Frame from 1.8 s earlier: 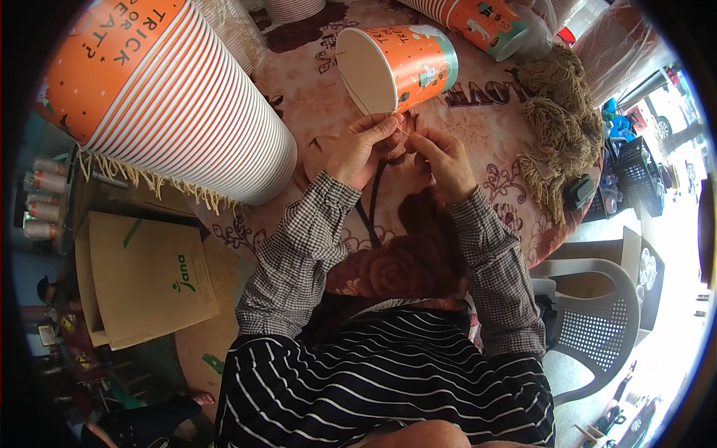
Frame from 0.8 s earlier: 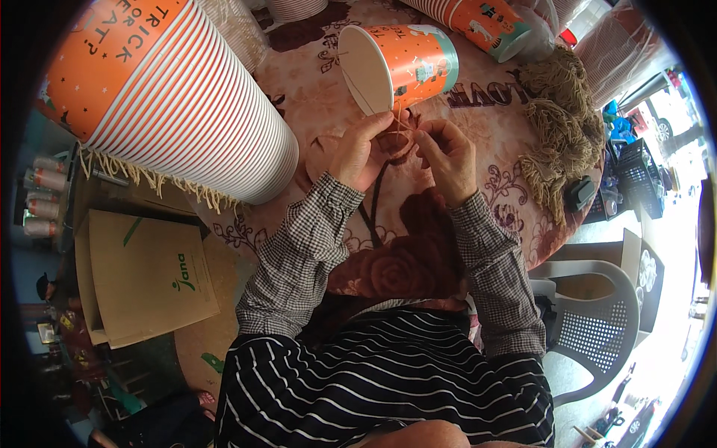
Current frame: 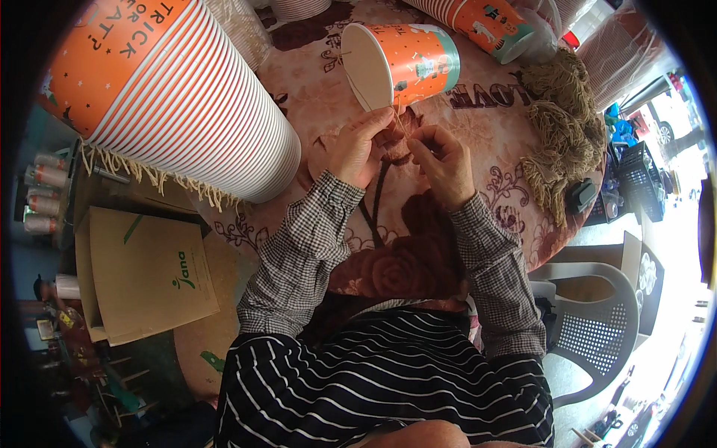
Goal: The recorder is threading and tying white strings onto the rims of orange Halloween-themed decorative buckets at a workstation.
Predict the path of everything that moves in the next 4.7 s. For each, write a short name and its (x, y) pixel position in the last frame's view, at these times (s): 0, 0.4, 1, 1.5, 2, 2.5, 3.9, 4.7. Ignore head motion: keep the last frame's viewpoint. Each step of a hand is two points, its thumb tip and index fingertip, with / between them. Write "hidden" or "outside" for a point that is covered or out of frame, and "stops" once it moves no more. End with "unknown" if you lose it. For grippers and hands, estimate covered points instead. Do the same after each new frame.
orange Halloween paper bucket: (401, 65) (401, 67) (411, 73) (411, 81) (411, 69) (427, 63) (459, 82) (469, 84)
thin off-white string: (400, 128) (394, 134) (410, 132) (415, 140) (377, 123) (381, 115) (436, 95) (452, 97)
left hand: (386, 111)/(395, 109) (388, 111)/(399, 111) (406, 130)/(412, 132) (412, 145)/(411, 149) (380, 134)/(374, 128) (375, 118)/(366, 112) (422, 134)/(416, 119) (417, 116)/(414, 107)
right hand: (412, 142)/(413, 140) (400, 156)/(402, 150) (417, 139)/(418, 138) (418, 139)/(418, 134) (401, 137)/(392, 117) (406, 123)/(396, 104) (433, 146)/(433, 130) (446, 136)/(447, 128)

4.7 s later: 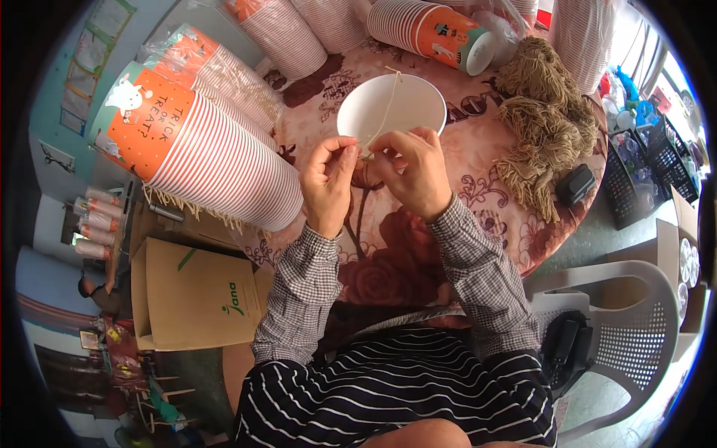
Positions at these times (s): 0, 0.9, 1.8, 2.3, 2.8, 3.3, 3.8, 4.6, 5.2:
orange Halloween paper bucket: (392, 110) (388, 113) (365, 125) (333, 288) (354, 369) (370, 384) (371, 386) (364, 393) (359, 390)
thin off-white string: (381, 125) (366, 131) (342, 151) (317, 233) (345, 342) (363, 350) (363, 349) (359, 365) (365, 354)
left hand: (354, 149)/(354, 142) (362, 159)/(360, 150) (345, 177)/(343, 173) (305, 236)/(302, 230) (342, 331)/(340, 326) (358, 339)/(360, 332) (361, 339)/(351, 321) (360, 346)/(354, 331) (361, 341)/(359, 323)
right hand: (382, 159)/(381, 152) (384, 154)/(385, 151) (370, 183)/(372, 174) (361, 267)/(367, 251) (362, 371)/(358, 360) (375, 379)/(373, 364) (381, 345)/(378, 327) (370, 358)/(367, 332) (375, 354)/(372, 339)

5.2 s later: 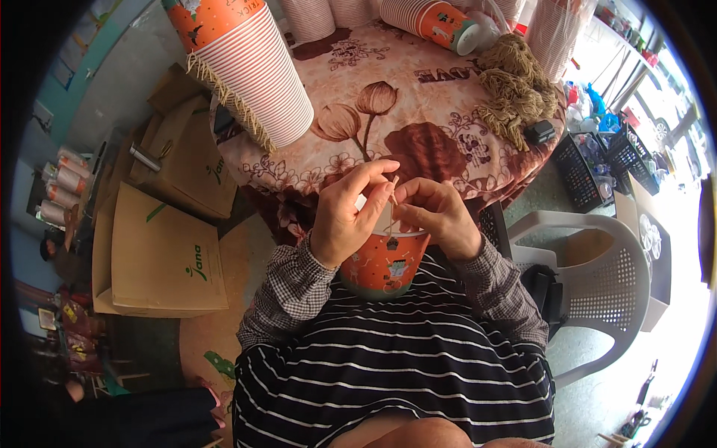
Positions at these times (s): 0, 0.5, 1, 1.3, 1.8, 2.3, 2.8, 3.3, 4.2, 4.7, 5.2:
thin off-white string: (392, 208) (393, 218) (390, 219) (389, 217) (390, 212) (404, 210) (404, 204) (381, 197) (362, 207) stops
left hand: (392, 187)/(394, 163) (390, 171)/(387, 153) (375, 199)/(377, 199) (370, 191)/(374, 195) (390, 196)/(391, 195) (401, 211)/(399, 210) (397, 208)/(395, 202) (382, 203)/(390, 206) (358, 189)/(363, 189) (362, 187)/(363, 179) (361, 196)/(365, 185)
right hand: (401, 208)/(396, 199) (401, 208)/(399, 206) (407, 202)/(405, 197) (409, 197)/(406, 194) (407, 198)/(404, 191) (412, 189)/(407, 193) (414, 180)/(409, 184) (382, 168)/(379, 172) (373, 211)/(379, 197) (367, 212)/(377, 186) (372, 200)/(371, 186)

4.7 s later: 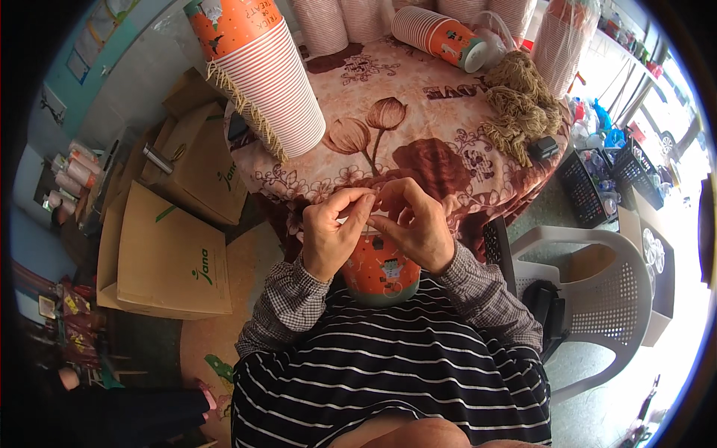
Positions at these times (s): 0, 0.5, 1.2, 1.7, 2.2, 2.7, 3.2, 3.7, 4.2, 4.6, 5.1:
orange Halloween paper bucket: (381, 264) (381, 266) (383, 261) (384, 262) (384, 261) (391, 260) stops
thin off-white string: (373, 215) (372, 217) (374, 219) (380, 222) (379, 221) (395, 223) (400, 227) (407, 221) (389, 235) (406, 222) (404, 225)
left hand: (370, 197)/(371, 189) (369, 205)/(373, 195) (364, 204)/(366, 192) (379, 217)/(377, 193) (380, 218)/(376, 211) (387, 215)/(390, 214) (394, 220)/(392, 218) (408, 225)/(400, 217) (404, 210)/(403, 212) (405, 210)/(405, 210) (398, 212)/(405, 211)
right hand: (374, 220)/(384, 196) (379, 209)/(379, 196) (388, 211)/(386, 202) (391, 213)/(390, 205) (393, 211)/(390, 205) (408, 214)/(405, 208) (419, 212)/(415, 213) (418, 213)/(417, 213) (417, 215)/(414, 215) (417, 214)/(416, 215) (416, 216)/(409, 204)

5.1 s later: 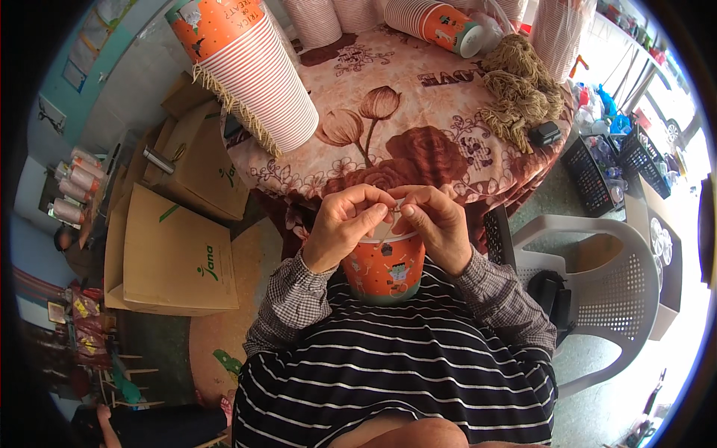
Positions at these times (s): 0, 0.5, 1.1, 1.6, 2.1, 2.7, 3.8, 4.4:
left hand: (386, 205)/(394, 203) (374, 193)/(383, 186) (383, 201)/(389, 195) (398, 212)/(403, 198) (403, 216)/(403, 200) (408, 227)/(407, 200) (390, 206)/(389, 198) (393, 209)/(394, 200)
right hand: (405, 208)/(398, 196) (407, 204)/(402, 199) (422, 218)/(418, 207) (409, 221)/(411, 209) (406, 212)/(413, 212) (405, 210)/(419, 217) (407, 215)/(410, 209) (408, 218)/(409, 209)

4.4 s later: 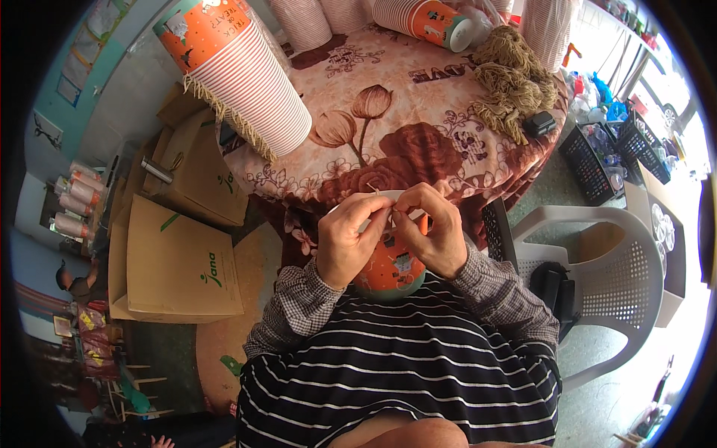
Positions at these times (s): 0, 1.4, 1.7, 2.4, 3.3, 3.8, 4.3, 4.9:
left hand: (386, 208)/(387, 199) (396, 220)/(400, 213) (391, 213)/(398, 210) (386, 206)/(396, 207) (389, 207)/(398, 203) (383, 205)/(391, 203) (377, 212)/(380, 213) (381, 214)/(385, 217)
right hand: (402, 216)/(403, 207) (406, 208)/(405, 203) (403, 207)/(401, 204) (403, 208)/(394, 190) (406, 204)/(407, 199) (410, 197)/(409, 198) (413, 200)/(411, 198) (414, 191)/(413, 193)

